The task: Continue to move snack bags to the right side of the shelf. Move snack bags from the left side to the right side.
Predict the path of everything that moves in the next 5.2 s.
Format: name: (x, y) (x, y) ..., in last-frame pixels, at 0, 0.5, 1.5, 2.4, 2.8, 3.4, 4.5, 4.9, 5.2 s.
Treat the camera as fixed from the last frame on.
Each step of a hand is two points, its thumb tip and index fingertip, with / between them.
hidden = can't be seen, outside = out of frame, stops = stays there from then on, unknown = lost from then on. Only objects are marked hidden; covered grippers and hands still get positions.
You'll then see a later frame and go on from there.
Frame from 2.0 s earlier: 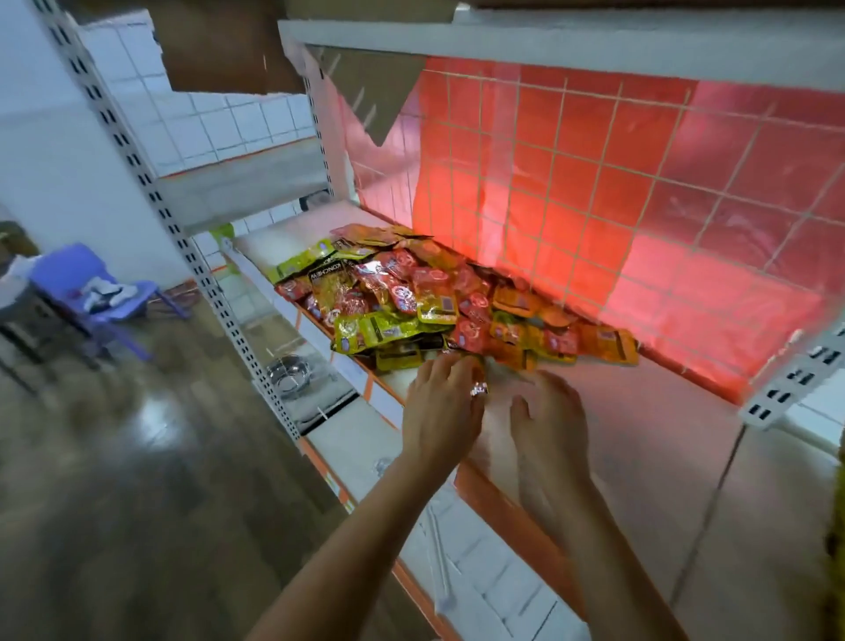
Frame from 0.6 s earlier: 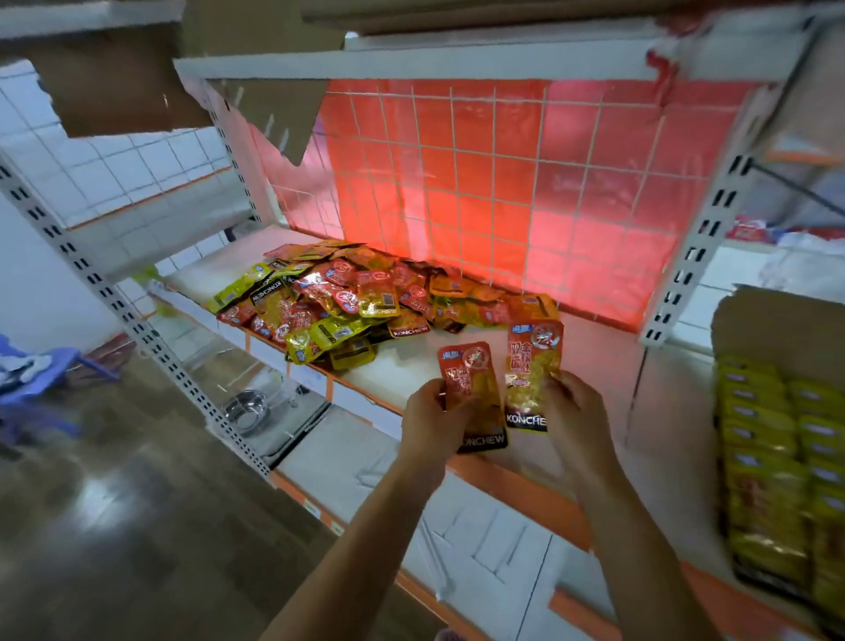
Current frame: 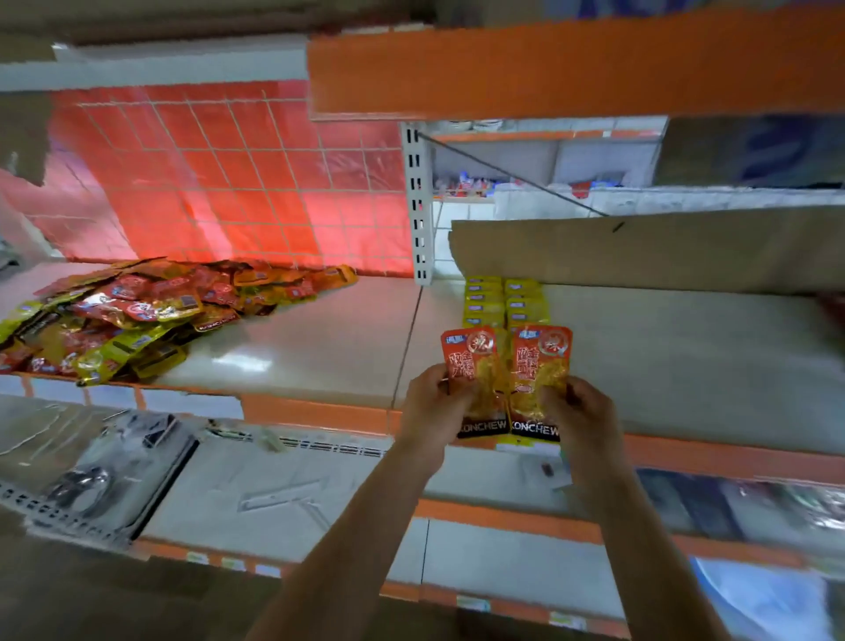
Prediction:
red snack bag: (475, 381) (757, 382) outside outside outside outside outside hidden hidden
red snack bag: (539, 382) (796, 397) outside outside outside (805, 319) stops
left hand: (484, 385)/(482, 378) (734, 384)/(722, 372) outside outside outside (818, 317)/(798, 306) (761, 330)/(751, 307) (574, 325)/(568, 304) (428, 315)/(421, 293)
right hand: (539, 394)/(552, 408) (799, 412)/(801, 397) outside outside outside outside (777, 343)/(776, 304) (580, 344)/(573, 311) (444, 346)/(432, 313)

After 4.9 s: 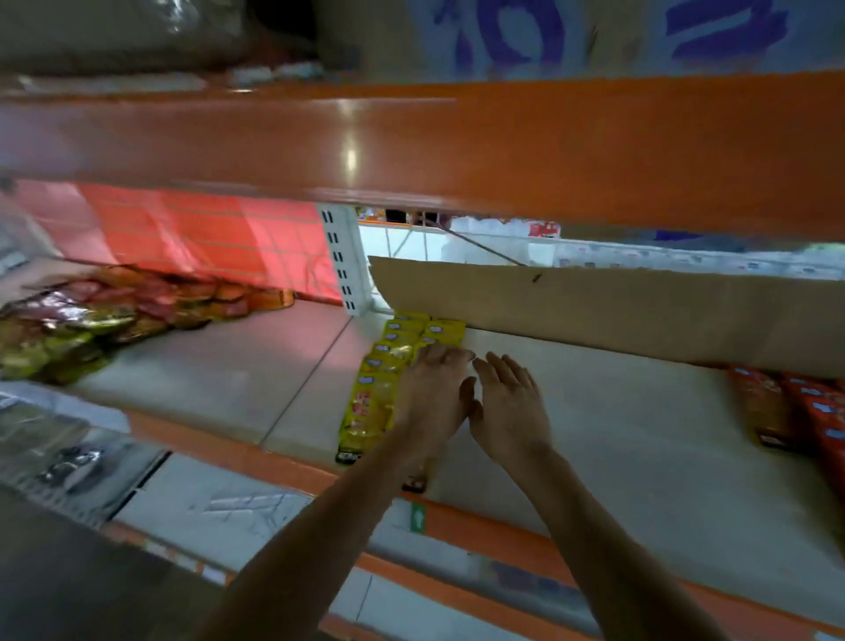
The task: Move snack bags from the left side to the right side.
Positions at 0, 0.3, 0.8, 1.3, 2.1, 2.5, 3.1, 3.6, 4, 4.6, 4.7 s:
yellow snack bag: hidden hidden hidden hidden (253, 331) (287, 348) (331, 385) (349, 419) (362, 425) (368, 429) (369, 429)
red snack bag: hidden hidden hidden hidden (285, 315) (343, 335) (437, 367) (449, 381) (441, 381) (429, 383) (432, 383)
left hand: (467, 383)/(468, 359) (325, 353)/(327, 328) (224, 330)/(226, 307) (214, 328)/(216, 318) (240, 334)/(243, 337) (292, 348)/(301, 347) (331, 371)/(334, 366) (350, 403)/(354, 390) (356, 414)/(356, 399) (360, 374)/(372, 371) (363, 376)/(370, 373)
right hand: (475, 405)/(478, 367) (340, 386)/(338, 350) (253, 327)/(254, 304) (255, 330)/(251, 293) (292, 320)/(298, 319) (355, 336)/(344, 324) (430, 372)/(437, 354) (442, 382)/(459, 366) (433, 385)/(446, 368) (421, 390)/(433, 369) (424, 389)/(436, 370)

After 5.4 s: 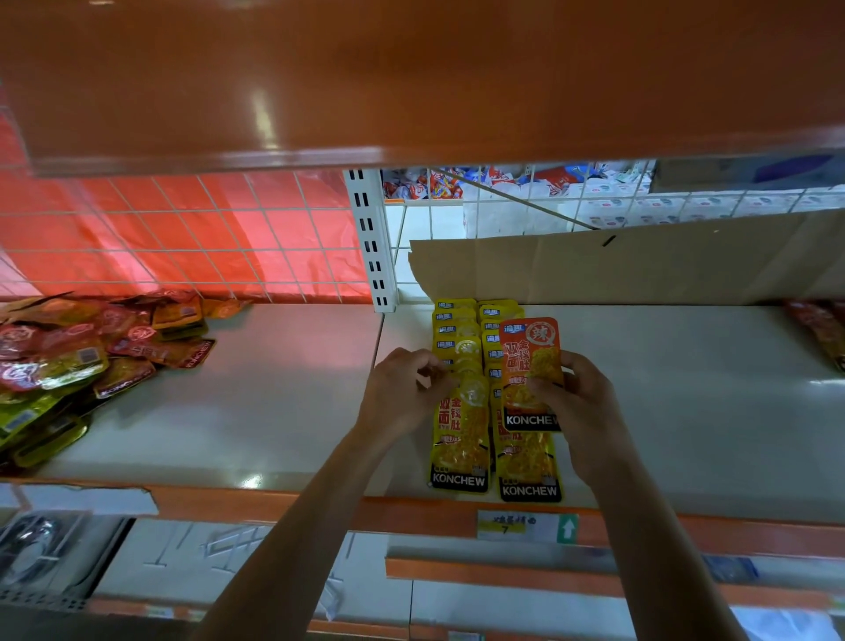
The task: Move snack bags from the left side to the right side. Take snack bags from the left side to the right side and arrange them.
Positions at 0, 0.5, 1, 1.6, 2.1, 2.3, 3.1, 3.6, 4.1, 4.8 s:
red snack bag: (531, 374) (524, 375) (530, 371) (668, 396) (828, 389) outside outside stops
left hand: (455, 378)/(446, 371) (459, 388)/(446, 357) (461, 379)/(448, 347) (643, 381)/(638, 353) (785, 382)/(764, 380) (837, 386)/(827, 382) outside/(836, 345) outside/(824, 328) outside/(802, 327) (615, 347)/(599, 325)
right hand: (528, 381)/(531, 357) (520, 382)/(524, 355) (532, 395)/(543, 351) (682, 381)/(686, 367) outside outside outside outside outside (626, 363)/(620, 328)

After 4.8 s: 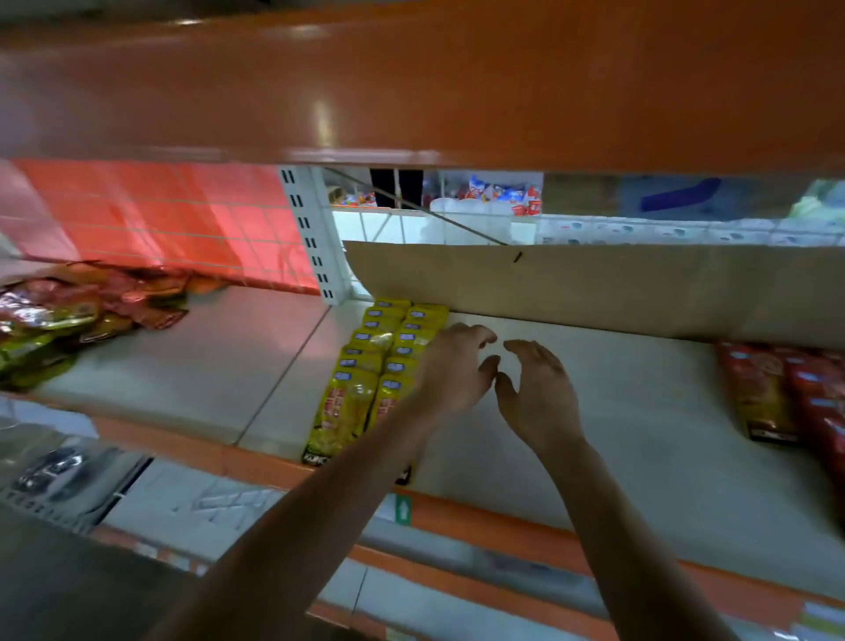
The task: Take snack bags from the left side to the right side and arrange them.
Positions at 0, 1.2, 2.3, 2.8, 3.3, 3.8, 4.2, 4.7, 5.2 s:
red snack bag: hidden hidden (100, 287) (238, 298) (458, 384) (659, 444) (738, 435) (782, 422) (783, 421)
red snack bag: hidden hidden (119, 299) (263, 312) (499, 389) (754, 501) outside outside outside
left hand: (497, 355)/(493, 334) (114, 318)/(105, 289) (97, 285)/(106, 273) (248, 315)/(251, 299) (455, 378)/(467, 378) (643, 427)/(648, 430) (715, 419)/(716, 417) (759, 410)/(747, 408) (764, 408)/(740, 405)
right hand: (502, 370)/(508, 338) (131, 315)/(136, 292) (161, 297)/(156, 299) (295, 310)/(300, 287) (510, 362)/(494, 373) (749, 460)/(729, 459) outside outside outside

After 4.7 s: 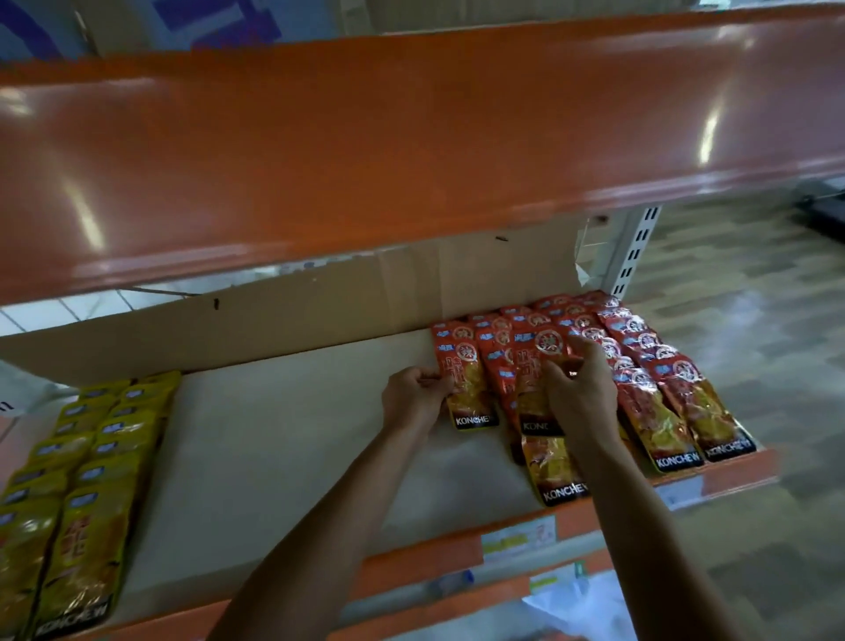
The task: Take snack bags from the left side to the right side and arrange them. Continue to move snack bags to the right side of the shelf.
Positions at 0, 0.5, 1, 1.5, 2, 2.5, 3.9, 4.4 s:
red snack bag: (465, 383) (468, 381) (453, 360) hidden hidden hidden hidden hidden
red snack bag: (541, 381) (533, 383) (500, 381) (479, 399) (478, 402) (466, 404) stops
left hand: (453, 377)/(446, 379) (456, 374)/(444, 376) (493, 376)/(473, 357) (469, 388)/(449, 375) (471, 390)/(441, 378) (337, 447)/(321, 427) outside outside
right hand: (549, 359)/(565, 332) (537, 364)/(545, 332) (512, 361)/(512, 336) (512, 383)/(507, 352) (510, 388)/(501, 359) (373, 450)/(364, 414) outside outside

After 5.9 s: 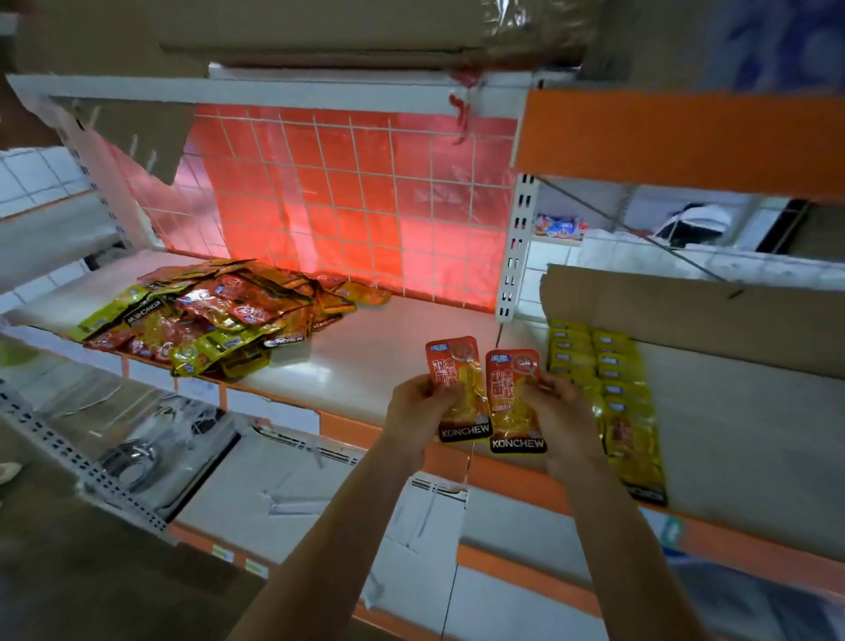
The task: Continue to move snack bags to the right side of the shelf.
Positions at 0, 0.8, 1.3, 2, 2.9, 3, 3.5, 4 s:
red snack bag: (458, 389) outside outside outside hidden hidden hidden hidden
red snack bag: (515, 400) outside outside outside outside outside outside outside
left hand: (461, 392)/(463, 386) outside outside outside outside outside outside (768, 457)/(753, 427)
right hand: (517, 384)/(521, 376) outside outside outside outside outside outside (799, 475)/(778, 440)

